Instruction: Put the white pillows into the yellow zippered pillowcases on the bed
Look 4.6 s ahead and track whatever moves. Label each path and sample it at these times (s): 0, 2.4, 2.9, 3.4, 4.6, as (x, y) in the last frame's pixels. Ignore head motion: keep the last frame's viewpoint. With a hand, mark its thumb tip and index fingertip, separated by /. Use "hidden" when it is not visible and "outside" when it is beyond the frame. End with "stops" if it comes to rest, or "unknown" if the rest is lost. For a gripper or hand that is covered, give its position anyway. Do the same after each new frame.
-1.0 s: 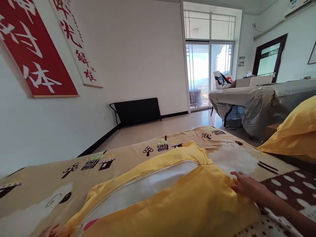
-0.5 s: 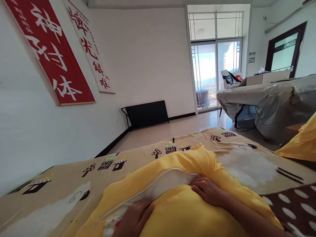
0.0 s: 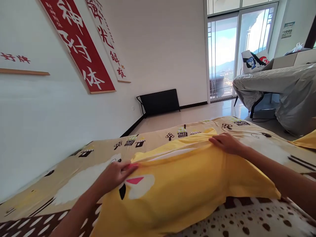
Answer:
yellow zippered pillowcase with white pillow inside: (173, 184) (176, 181) (170, 184) (175, 182) (188, 171)
left hand: (136, 167)/(129, 175) (126, 176)/(121, 182) unknown
right hand: (210, 141)/(216, 148) (218, 147)/(220, 145) (214, 147)/(215, 146) (215, 164)/(212, 163) (237, 159)/(234, 154)

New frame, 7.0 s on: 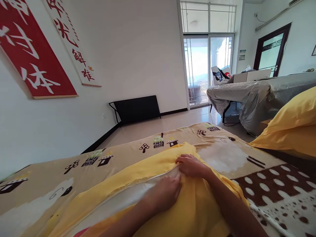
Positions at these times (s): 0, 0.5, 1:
yellow zippered pillowcase with white pillow inside: (146, 194) (158, 192) (143, 204)
left hand: (180, 183)/(180, 186) (149, 203)/(147, 199) (62, 197)/(67, 200)
right hand: (182, 166)/(178, 164) (193, 155)/(188, 152) (196, 152)/(193, 152)

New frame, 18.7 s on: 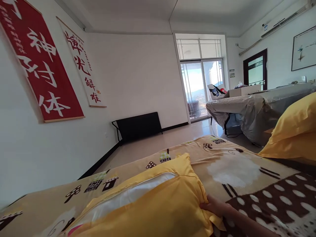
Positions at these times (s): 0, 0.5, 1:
yellow zippered pillowcase with white pillow inside: (148, 204) (143, 217) (159, 225)
right hand: (200, 209)/(198, 205) (211, 180)/(213, 184) (226, 191)/(228, 192)

